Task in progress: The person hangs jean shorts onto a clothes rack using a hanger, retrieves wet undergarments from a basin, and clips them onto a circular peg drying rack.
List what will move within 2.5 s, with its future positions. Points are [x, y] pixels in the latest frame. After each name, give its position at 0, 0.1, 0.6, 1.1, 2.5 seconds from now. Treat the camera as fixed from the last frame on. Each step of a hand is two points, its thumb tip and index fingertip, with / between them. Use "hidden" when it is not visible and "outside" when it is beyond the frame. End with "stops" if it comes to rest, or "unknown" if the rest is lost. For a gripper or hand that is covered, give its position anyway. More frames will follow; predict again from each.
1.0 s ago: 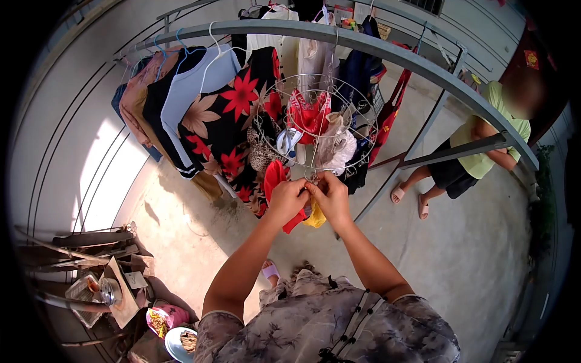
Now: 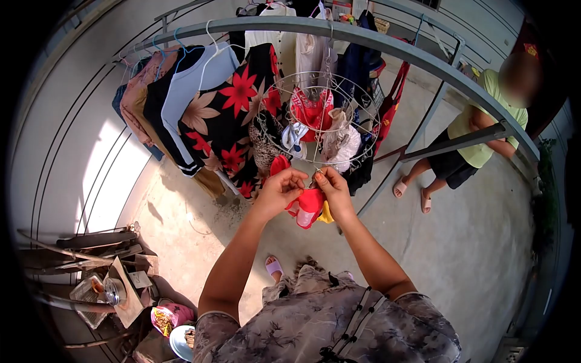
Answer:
small red undergarment: [308, 207] [307, 207] [311, 208] [305, 195] hidden
left hand: [300, 193]/[306, 179] [301, 192]/[306, 175] [305, 192]/[309, 172] [293, 190]/[295, 175] [388, 289]/[388, 283]
right hand: [317, 173]/[315, 179] [317, 173]/[316, 179] [318, 172]/[317, 180] [313, 208]/[316, 183] [350, 351]/[347, 353]

